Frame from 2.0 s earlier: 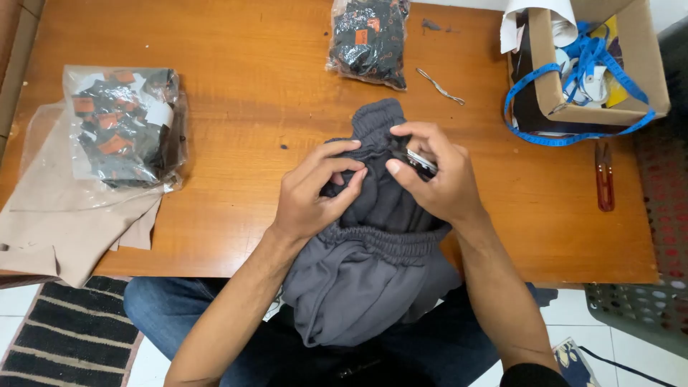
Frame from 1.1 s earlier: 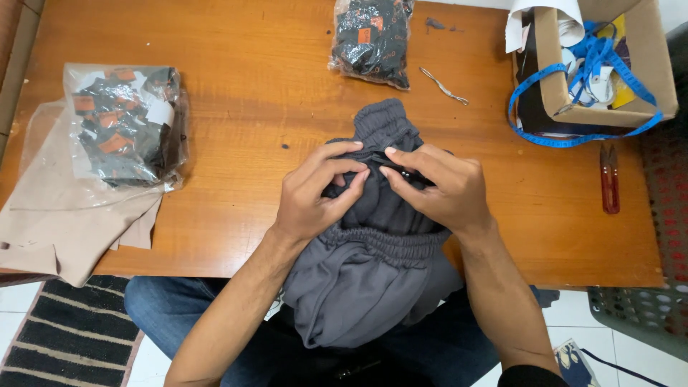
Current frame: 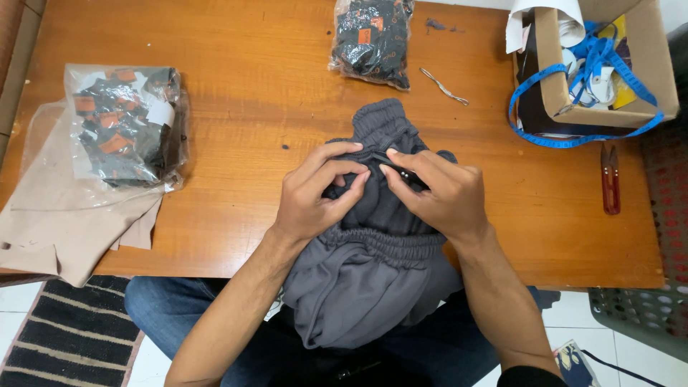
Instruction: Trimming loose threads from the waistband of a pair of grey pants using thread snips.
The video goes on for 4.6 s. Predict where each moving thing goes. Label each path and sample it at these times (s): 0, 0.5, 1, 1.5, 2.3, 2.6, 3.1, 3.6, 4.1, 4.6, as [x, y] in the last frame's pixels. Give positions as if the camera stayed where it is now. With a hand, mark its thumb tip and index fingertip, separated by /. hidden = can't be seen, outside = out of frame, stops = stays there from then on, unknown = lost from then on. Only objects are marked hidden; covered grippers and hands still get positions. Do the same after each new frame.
black thread snips: [404, 173] [402, 173] [399, 171] [408, 170] [386, 172] [384, 172] [384, 173] [382, 173] [453, 118] [390, 131]
left hand: [366, 172]/[367, 170] [364, 171]/[364, 170] [365, 172]/[365, 172] [349, 160]/[347, 159] [354, 171]/[349, 172] [353, 172]/[349, 173] [354, 173]/[350, 175] [354, 173]/[350, 174] [266, 332]/[244, 359] [329, 180]/[325, 154]
right hand: [389, 163]/[387, 157] [389, 163]/[388, 159] [390, 163]/[389, 163] [393, 165]/[394, 155] [376, 164]/[373, 163] [376, 164]/[374, 164] [375, 162]/[373, 165] [372, 163]/[374, 167] [451, 124]/[454, 105] [363, 152]/[362, 137]

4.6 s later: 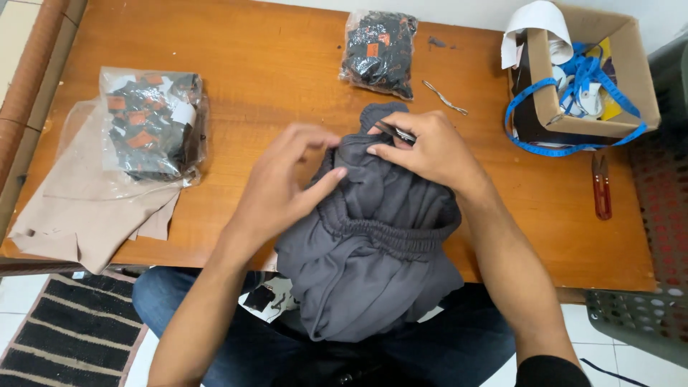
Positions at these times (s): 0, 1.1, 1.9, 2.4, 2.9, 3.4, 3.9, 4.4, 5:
grey pants: [372, 234] [377, 226] stops
black thread snips: [397, 132] [428, 140] [433, 134] [415, 146] [412, 146] [402, 141] [400, 140] [397, 141] [450, 118]
left hand: [343, 171]/[339, 147] [381, 156]/[382, 140] [386, 145]/[391, 124] [382, 141]/[386, 119] [384, 141]/[389, 119] stops
right hand: [372, 150]/[371, 137] [390, 148]/[397, 136] [396, 141]/[401, 124] [402, 137]/[404, 128] [400, 136]/[401, 131] [401, 135]/[399, 133] [401, 131]/[399, 136] [401, 133]/[400, 141] [418, 123]/[432, 90]

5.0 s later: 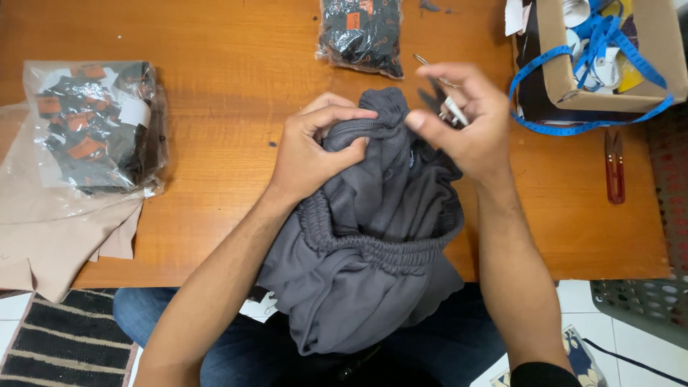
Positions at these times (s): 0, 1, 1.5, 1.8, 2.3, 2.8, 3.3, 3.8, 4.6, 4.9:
grey pants: [365, 239] [375, 216] [374, 218] [376, 222] [377, 223] [377, 222] [376, 225] [377, 224] [378, 226] [383, 238]
black thread snips: [446, 106] [465, 92] [452, 93] [448, 108] [427, 125] [448, 95] [443, 112] [464, 95] [455, 94] [454, 142]
left hand: [366, 138]/[374, 116] [317, 120]/[340, 107] [323, 122]/[339, 115] [370, 134]/[362, 120] [368, 131]/[338, 123] [353, 140]/[336, 133] [375, 149]/[342, 140] [359, 162]/[364, 115] [331, 182]/[340, 166] [348, 191]/[357, 145]
right hand: [408, 114]/[423, 73] [431, 92]/[442, 81] [424, 96]/[434, 86] [417, 105]/[425, 81] [397, 132]/[404, 121] [428, 105]/[436, 81] [410, 104]/[418, 136] [421, 99]/[428, 115] [421, 97]/[425, 103] [392, 157]/[402, 137]

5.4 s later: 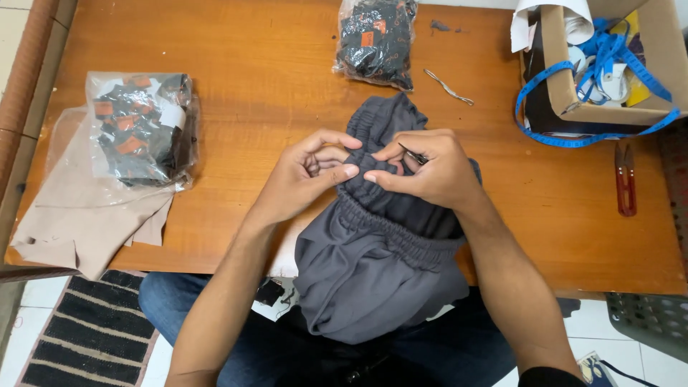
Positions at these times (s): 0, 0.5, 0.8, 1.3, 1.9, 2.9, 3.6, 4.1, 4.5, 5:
grey pants: [384, 228] [379, 226] [380, 225] [381, 226] [375, 257] [344, 253] [363, 243] stops
black thread snips: [415, 156] [402, 160] [399, 160] [401, 161] [439, 135] [480, 108] [443, 131] [438, 138] stops
left hand: [353, 172]/[355, 142] [346, 165]/[351, 159] [339, 170]/[345, 163] [348, 213]/[338, 206] [333, 238]/[333, 201] [297, 162]/[277, 183] [384, 148]/[395, 113] [390, 144]/[396, 140] [389, 148]/[390, 145] [389, 157]/[389, 148]
right hand: [373, 173]/[376, 159] [364, 176]/[367, 162] [362, 175]/[365, 161] [361, 178]/[364, 165] [388, 180]/[403, 175] [441, 143]/[440, 119] [411, 159]/[409, 132] [406, 165]/[404, 139] [410, 163]/[410, 139] [410, 164]/[410, 142]

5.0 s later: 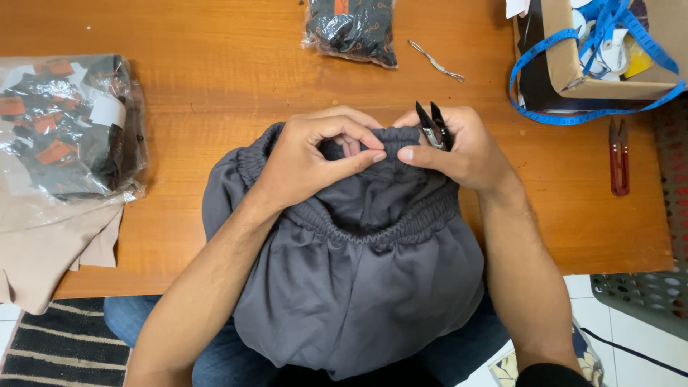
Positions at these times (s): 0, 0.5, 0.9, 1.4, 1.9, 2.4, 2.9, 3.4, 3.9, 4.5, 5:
black thread snips: [433, 127] [454, 137] [433, 157] [418, 156] [418, 158] [414, 158] [445, 130] [427, 128] [442, 115] [426, 119] [420, 118]
left hand: [378, 156]/[378, 147] [379, 157]/[376, 151] [379, 159]/[375, 153] [379, 160]/[378, 151] [379, 160]/[378, 152] [378, 159]/[376, 153] [315, 87]/[319, 93] [355, 180]/[347, 149] [330, 194]/[324, 187] [340, 191]/[344, 196] [360, 192]/[357, 183]
right hand: [400, 159]/[399, 133] [428, 139]/[428, 110] [410, 161]/[417, 136] [399, 156]/[405, 141] [398, 152]/[405, 143] [402, 152]/[408, 148] [404, 155]/[408, 110] [404, 167]/[407, 130] [422, 165]/[433, 149] [401, 161]/[414, 137] [401, 158]/[410, 137]

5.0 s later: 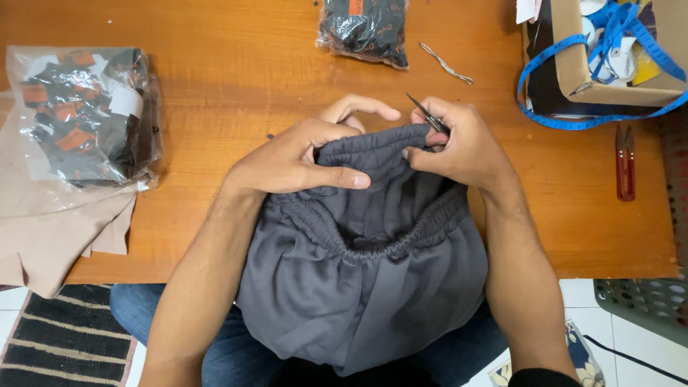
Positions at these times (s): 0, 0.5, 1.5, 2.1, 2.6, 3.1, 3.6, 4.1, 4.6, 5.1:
black thread snips: [429, 116] [445, 112] [450, 149] [422, 189] [418, 187] [418, 187] [417, 189] [418, 189] [444, 133] [428, 138]
left hand: [371, 183]/[368, 175] [360, 178]/[373, 154] [375, 172]/[382, 155] [380, 180]/[384, 160] [380, 180]/[383, 162] [382, 182]/[384, 162] [382, 183]/[383, 161] [383, 184]/[384, 162] [383, 180]/[383, 163] [370, 135]/[370, 155]
right hand: [409, 155]/[418, 135] [414, 146]/[427, 94] [400, 157]/[408, 126] [395, 184]/[409, 161] [394, 179]/[410, 160] [396, 178]/[411, 162] [397, 178]/[404, 165] [399, 177]/[407, 167] [406, 171]/[400, 130] [396, 167]/[397, 154]

